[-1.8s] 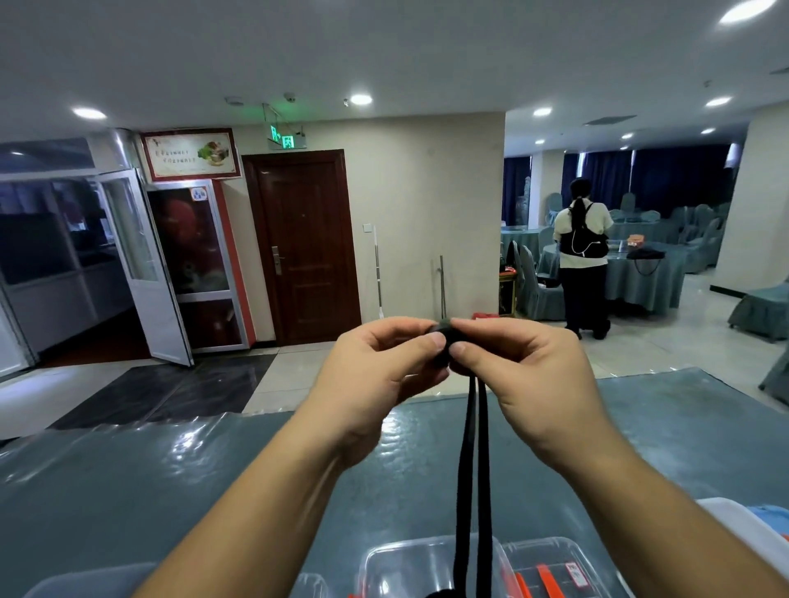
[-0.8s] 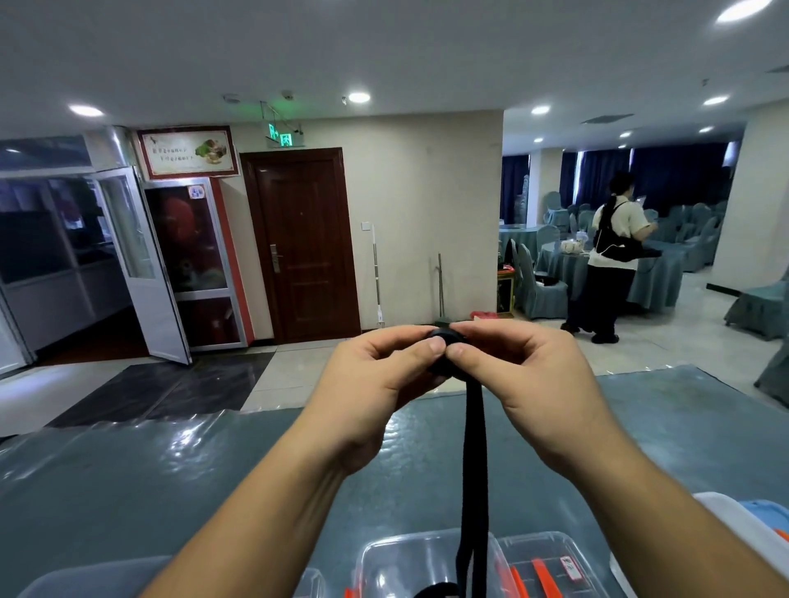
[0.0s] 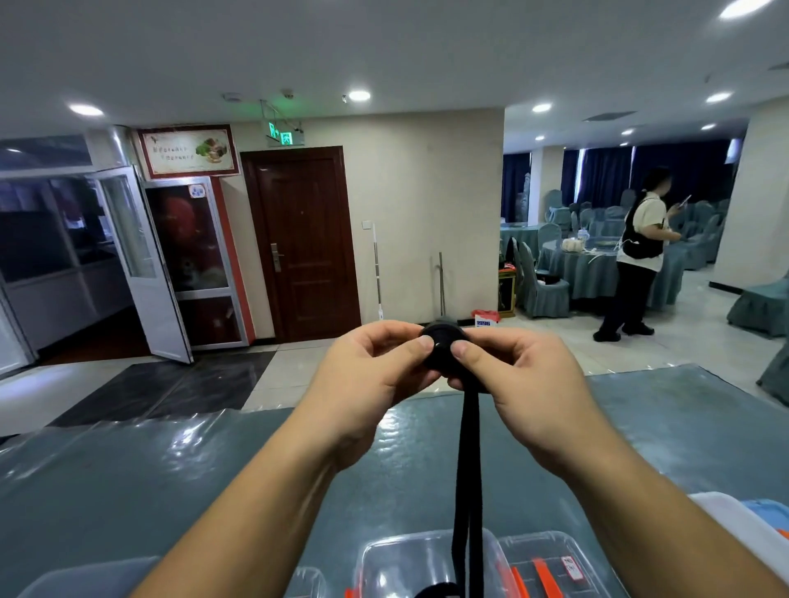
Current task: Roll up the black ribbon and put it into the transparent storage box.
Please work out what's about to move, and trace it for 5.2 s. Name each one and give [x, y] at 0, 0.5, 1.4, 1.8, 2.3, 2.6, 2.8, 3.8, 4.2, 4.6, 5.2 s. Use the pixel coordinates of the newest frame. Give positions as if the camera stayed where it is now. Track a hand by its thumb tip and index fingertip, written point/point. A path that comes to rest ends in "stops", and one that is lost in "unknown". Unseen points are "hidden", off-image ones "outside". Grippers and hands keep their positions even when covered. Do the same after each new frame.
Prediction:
black ribbon: [444, 349] [449, 353] [447, 359] [451, 352] [450, 331] [452, 347] [450, 332] [448, 339] [451, 340] [454, 347] [456, 351]
left hand: [425, 345]/[428, 341] [432, 348]/[438, 343] [435, 351]/[442, 339] [436, 347]/[446, 334] [434, 334]/[439, 321] [437, 341]/[445, 325] [431, 330]/[438, 323] [433, 337]/[441, 328] [437, 339]/[441, 329] [434, 338]/[443, 329] [443, 344]/[449, 336]
right hand: [456, 343]/[439, 334] [462, 344]/[441, 331] [455, 352]/[440, 341] [458, 339]/[444, 339] [465, 321]/[452, 310] [462, 330]/[447, 323] [466, 327]/[452, 321] [467, 328]/[454, 323] [471, 328]/[458, 323] [468, 336]/[454, 333] [470, 337]/[457, 326]

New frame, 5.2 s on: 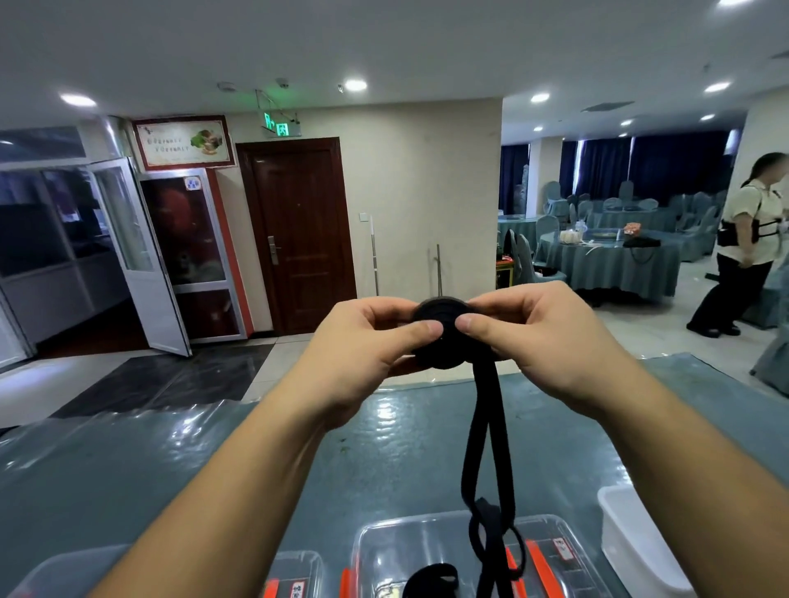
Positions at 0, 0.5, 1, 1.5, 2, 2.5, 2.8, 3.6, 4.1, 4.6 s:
black ribbon: [445, 333] [438, 328] [445, 335] [442, 322] [469, 276] [498, 224] [504, 234] [460, 266] [470, 247] [449, 313]
left hand: [433, 327]/[439, 319] [427, 319]/[432, 309] [438, 334]/[439, 302] [435, 320]/[427, 293] [442, 396]/[444, 379] [511, 499]/[453, 414] [484, 436]/[469, 424] [458, 361]/[484, 360] [464, 368]/[489, 373] [402, 310]/[426, 308]
right hand: [459, 319]/[446, 310] [457, 316]/[441, 308] [465, 319]/[449, 315] [459, 310]/[443, 309] [485, 270]/[475, 272] [510, 221]/[502, 231] [518, 231]/[509, 233] [477, 264]/[467, 263] [490, 246]/[478, 242] [467, 305]/[456, 304]

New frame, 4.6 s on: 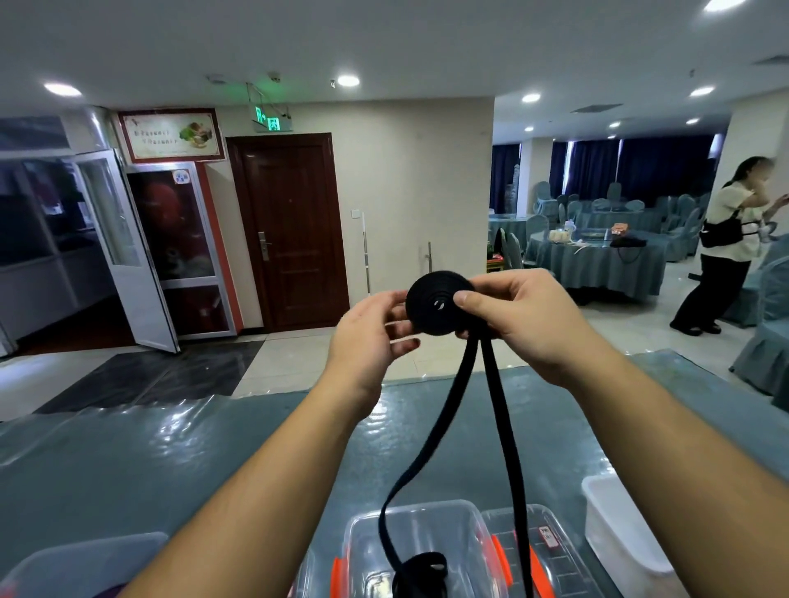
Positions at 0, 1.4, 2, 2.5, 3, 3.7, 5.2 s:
black ribbon: [440, 303] [433, 305] [439, 314] [429, 299] [434, 314] [438, 325] [442, 309]
left hand: [394, 301]/[418, 300] [427, 305]/[429, 294] [433, 318]/[435, 299] [425, 309]/[421, 293] [438, 326]/[433, 305] [428, 308]/[437, 308] [432, 320]/[430, 306]
right hand: [457, 296]/[448, 295] [457, 299]/[448, 299] [462, 300]/[454, 293] [463, 289]/[449, 285] [459, 300]/[452, 291] [460, 310]/[451, 302] [475, 296]/[458, 299]

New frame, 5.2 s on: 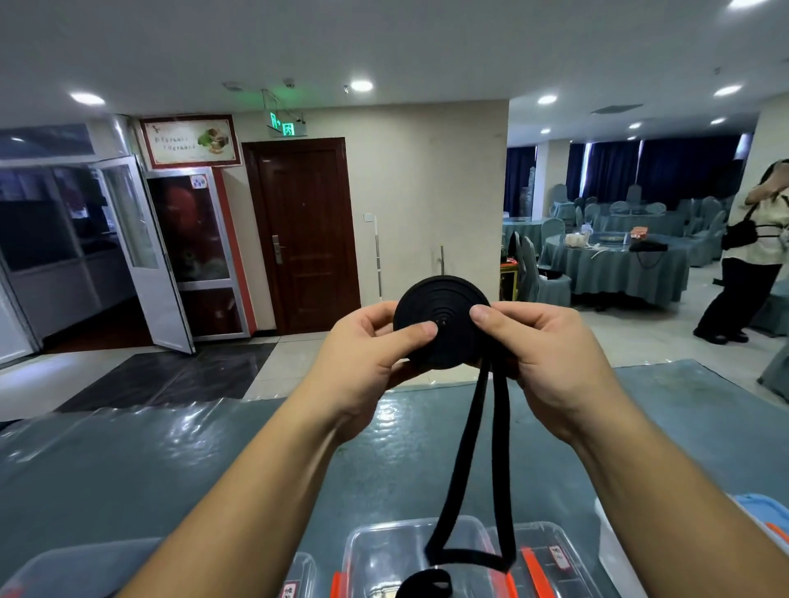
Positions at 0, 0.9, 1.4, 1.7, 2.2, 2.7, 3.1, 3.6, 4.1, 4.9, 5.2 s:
black ribbon: [441, 322] [433, 341] [435, 362] [431, 357] [433, 362] [440, 358] [437, 362] [434, 366] [436, 370] [436, 370] [436, 383]
left hand: [430, 333]/[430, 318] [435, 339]/[428, 293] [439, 358]/[444, 306] [436, 350]/[434, 299] [437, 356]/[445, 308] [444, 352]/[443, 306] [443, 354]/[448, 307] [438, 355]/[450, 308] [434, 359]/[446, 311] [432, 355]/[451, 307] [434, 369]/[464, 322]
right hand: [476, 309]/[459, 311] [460, 329]/[464, 302] [460, 331]/[458, 310] [464, 333]/[461, 310] [466, 327]/[458, 310] [466, 322]/[463, 301] [467, 331]/[465, 307] [465, 329]/[461, 307] [466, 318]/[450, 320] [468, 330]/[451, 326] [463, 338]/[449, 333]

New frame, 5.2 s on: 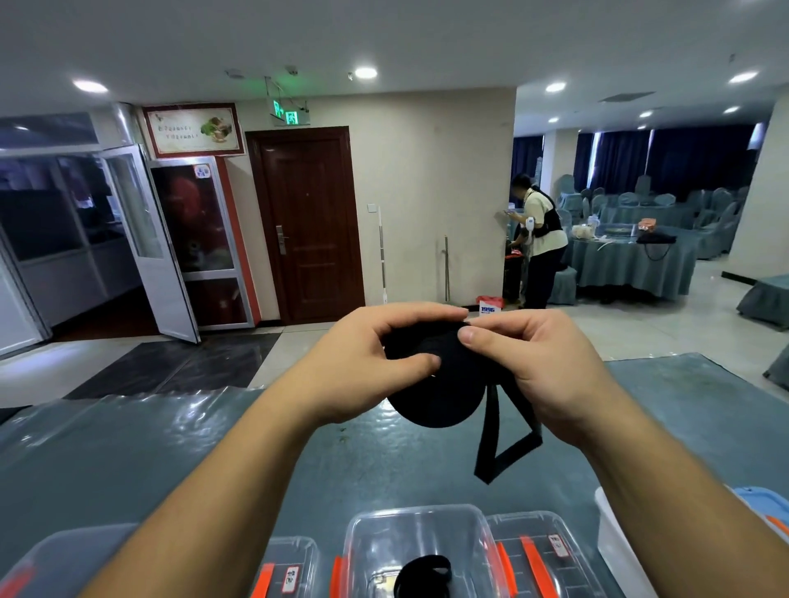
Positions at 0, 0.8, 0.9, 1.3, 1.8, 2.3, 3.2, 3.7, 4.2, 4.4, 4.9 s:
black ribbon: [435, 372] [433, 373] [427, 368] [375, 321] [367, 324] [403, 352] [424, 377] [427, 373] [425, 355] [430, 376] [430, 383]
left hand: [433, 358]/[464, 310] [436, 360]/[461, 319] [432, 355]/[453, 314] [378, 304]/[375, 264] [371, 308]/[369, 268] [405, 339]/[419, 298] [424, 364]/[438, 319] [424, 358]/[433, 313] [420, 346]/[421, 297] [422, 365]/[438, 311] [420, 372]/[433, 319]
right hand: [462, 327]/[448, 322] [458, 334]/[442, 328] [458, 330]/[445, 324] [478, 385]/[466, 376] [502, 372]/[502, 364] [475, 320]/[466, 295] [453, 334]/[439, 322] [455, 336]/[452, 310] [467, 325]/[462, 303] [464, 334]/[459, 311] [466, 337]/[452, 326]

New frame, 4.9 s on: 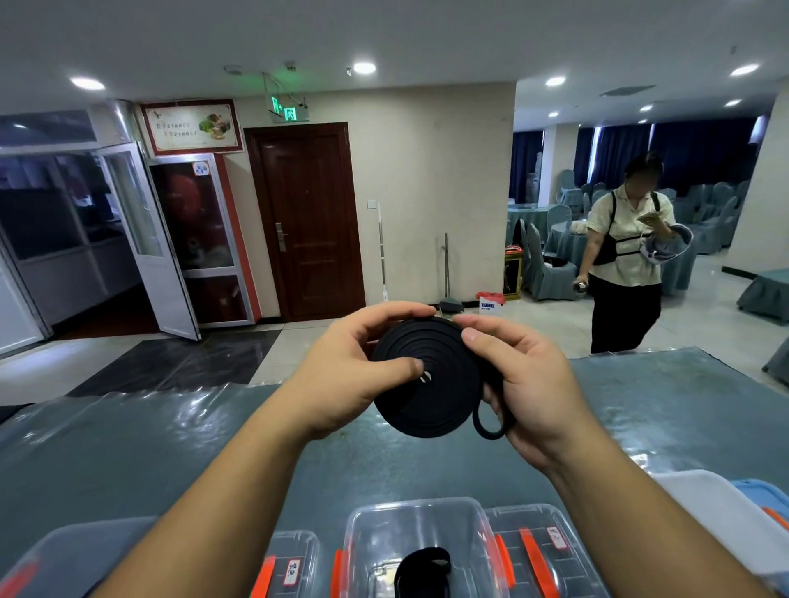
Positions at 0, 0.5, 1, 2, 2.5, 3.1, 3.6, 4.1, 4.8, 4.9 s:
black ribbon: [427, 376] [423, 384] [422, 378] [440, 382] [463, 446] [440, 537] [428, 564] [424, 577] stops
left hand: [417, 366]/[430, 314] [415, 374]/[436, 326] [416, 373]/[420, 318] [432, 375]/[414, 336] [443, 431]/[432, 410] [418, 535]/[411, 525] [404, 568]/[413, 552] [402, 575]/[406, 562] [399, 574]/[398, 569] [399, 573]/[401, 570]
right hand: [462, 331]/[448, 320] [459, 346]/[452, 323] [463, 350]/[457, 328] [494, 373]/[494, 372] [493, 451]/[498, 433] [465, 538]/[466, 520] [451, 567]/[454, 555] [452, 580]/[452, 566] stops

